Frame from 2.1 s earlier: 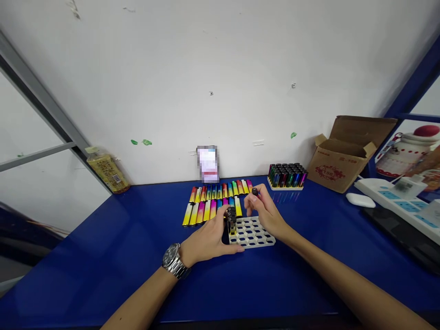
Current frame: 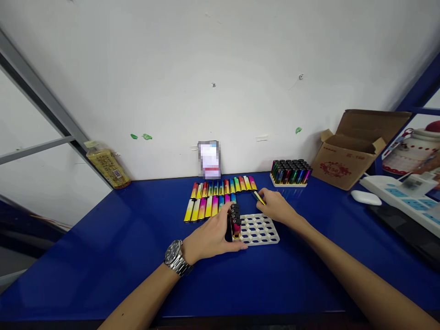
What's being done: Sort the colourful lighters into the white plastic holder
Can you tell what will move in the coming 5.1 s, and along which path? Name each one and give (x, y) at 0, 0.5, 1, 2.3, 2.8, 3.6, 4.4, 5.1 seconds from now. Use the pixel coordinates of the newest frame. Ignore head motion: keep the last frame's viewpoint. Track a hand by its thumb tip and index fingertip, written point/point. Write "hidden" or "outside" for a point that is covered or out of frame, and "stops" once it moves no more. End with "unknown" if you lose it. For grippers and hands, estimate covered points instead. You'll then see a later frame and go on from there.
white plastic holder: (255, 229) (255, 230) (255, 230) (256, 230) (253, 237) (262, 223) (258, 200) (255, 200)
silver and gold lighter: (260, 198) (264, 190) (269, 193) (255, 196) (242, 231) hidden hidden hidden
left hand: (247, 248)/(234, 202) (248, 249)/(234, 202) (247, 249)/(235, 202) (248, 247)/(236, 203) (245, 253)/(235, 201) (218, 207)/(216, 188) (199, 158)/(192, 150) (192, 189)/(189, 189)
right hand: (260, 201)/(259, 198) (260, 187)/(266, 188) (269, 179)/(275, 197) (255, 200)/(254, 209) (242, 235)/(252, 242) (261, 241)/(257, 219) (250, 214)/(248, 202) (236, 220)/(239, 208)

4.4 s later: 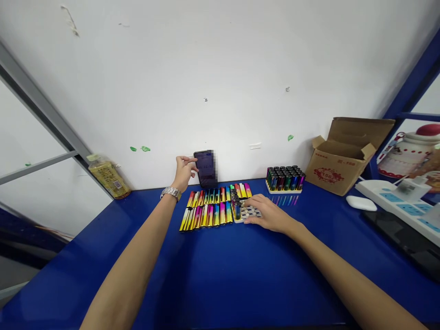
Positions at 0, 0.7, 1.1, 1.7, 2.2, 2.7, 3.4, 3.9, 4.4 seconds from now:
blue and gold lighter: (229, 212) (229, 212) (226, 216) (232, 234) (255, 204) (262, 205) (261, 206) (248, 194) (240, 197)
left hand: (195, 168)/(188, 161) (188, 199)/(185, 199) (189, 199)/(187, 200) stops
right hand: (244, 223)/(243, 210) (230, 229)/(233, 217) (227, 228)/(232, 220) (236, 237)/(238, 234) (252, 199)/(252, 208) (262, 191)/(265, 213) (262, 193)/(262, 212) (247, 190)/(251, 194) (244, 192)/(248, 200)

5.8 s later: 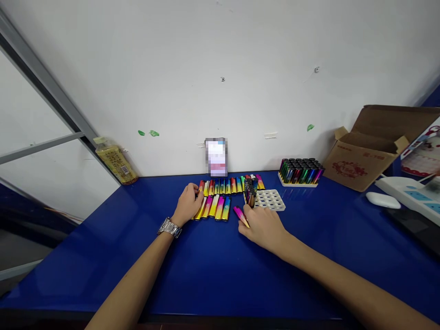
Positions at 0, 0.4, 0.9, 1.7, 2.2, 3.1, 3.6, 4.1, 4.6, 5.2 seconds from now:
pink and gold lighter: (241, 217) (250, 205) (278, 194) (275, 193) (274, 194) (272, 194) (262, 182) (261, 188) hidden hidden
blue and gold lighter: (226, 208) (226, 208) (226, 208) (226, 208) (226, 208) (226, 208) (226, 208) (226, 208) (226, 208) (240, 216)
right hand: (243, 220)/(247, 217) (251, 215)/(251, 215) (279, 178)/(280, 199) (275, 180)/(278, 199) (273, 182)/(276, 201) (271, 182)/(273, 198) (264, 182)/(264, 183) (262, 189)/(259, 192) (257, 195)/(255, 203) (237, 219)/(241, 214)

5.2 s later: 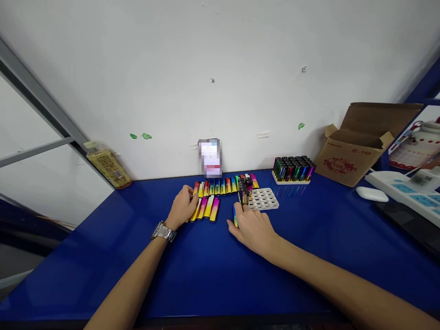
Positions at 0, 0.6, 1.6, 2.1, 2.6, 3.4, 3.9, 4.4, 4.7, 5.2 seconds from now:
blue and gold lighter: (235, 215) (253, 196) hidden hidden (263, 192) (252, 191) hidden hidden hidden hidden
pink and gold lighter: (214, 209) (214, 209) (214, 209) (214, 209) (214, 209) (219, 208) (230, 210) (231, 214) (230, 209) (236, 217)
silver and gold lighter: (209, 206) (209, 206) (209, 206) (209, 206) (209, 206) (214, 206) (224, 207) stops
pink and gold lighter: (203, 207) (203, 207) (203, 207) (203, 207) (203, 207) (207, 207) (217, 208) (218, 206) hidden hidden
orange and gold lighter: (197, 210) (197, 210) (197, 210) (197, 210) (197, 210) (201, 210) (211, 213) hidden hidden hidden
left hand: (198, 192)/(194, 194) (198, 192)/(195, 193) (199, 191)/(196, 194) (198, 192)/(196, 193) (198, 191)/(196, 193) (202, 193)/(200, 195) (213, 194)/(213, 199) (227, 204)/(225, 194) (227, 210)/(230, 196) (227, 209)/(230, 196)
right hand: (231, 219)/(235, 214) (246, 200)/(247, 195) unknown

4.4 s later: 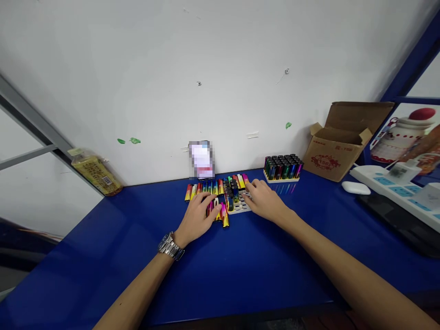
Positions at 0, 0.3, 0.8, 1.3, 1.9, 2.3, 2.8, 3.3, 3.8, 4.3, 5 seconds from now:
pink and gold lighter: (225, 215) (223, 210) (230, 218) (246, 198) (256, 194) (253, 196) (252, 197) (252, 196) (237, 188) (237, 198) (237, 198)
silver and gold lighter: (217, 207) (218, 208) (218, 210) (219, 212) (219, 212) (219, 212) (219, 212) (219, 212) (219, 212) (218, 212) (230, 201)
left hand: (219, 205)/(217, 196) (219, 211)/(222, 197) (219, 211)/(222, 198) (220, 211)/(222, 197) (220, 211)/(222, 197) (220, 211)/(222, 197) (220, 211)/(222, 197) (220, 211)/(222, 197) (220, 212)/(221, 198) (224, 224)/(220, 194) (229, 222)/(223, 195)
right hand: (244, 194)/(247, 194) (226, 223)/(226, 215) (228, 225)/(234, 221) (246, 204)/(247, 204) (255, 176)/(253, 197) (251, 184)/(252, 201) (251, 187)/(251, 202) (251, 182)/(249, 199) (242, 186)/(240, 186) (236, 197)/(239, 198) (227, 205)/(233, 211)

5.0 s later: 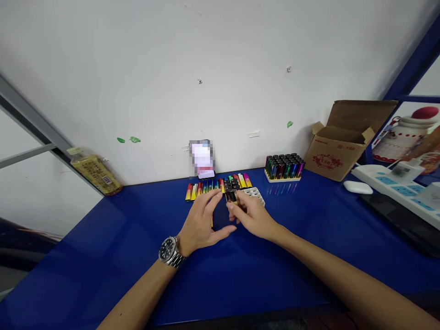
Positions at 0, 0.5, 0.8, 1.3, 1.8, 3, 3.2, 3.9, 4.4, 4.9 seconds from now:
silver and gold lighter: (232, 201) (251, 195) (251, 195) (250, 196) (250, 196) (245, 198) (242, 198) hidden hidden hidden
pink and gold lighter: (210, 215) (210, 215) (210, 215) (210, 215) (210, 215) (210, 215) (210, 215) (210, 215) (210, 215) (223, 214)
left hand: (230, 222)/(225, 194) (217, 207)/(217, 207) (217, 206)/(217, 207) (217, 206)/(218, 207) (217, 207)/(218, 207) (217, 207)/(217, 207) (217, 207)/(218, 207) (217, 206)/(218, 205) (217, 230)/(213, 197) (231, 229)/(219, 195)
right hand: (228, 204)/(234, 211) (246, 181)/(255, 197) (248, 188)/(255, 200) (246, 192)/(254, 202) (248, 192)/(255, 202) (240, 199)/(248, 192) (238, 201)/(247, 196) (243, 216)/(244, 198) (239, 216)/(239, 200) (231, 209)/(240, 217)

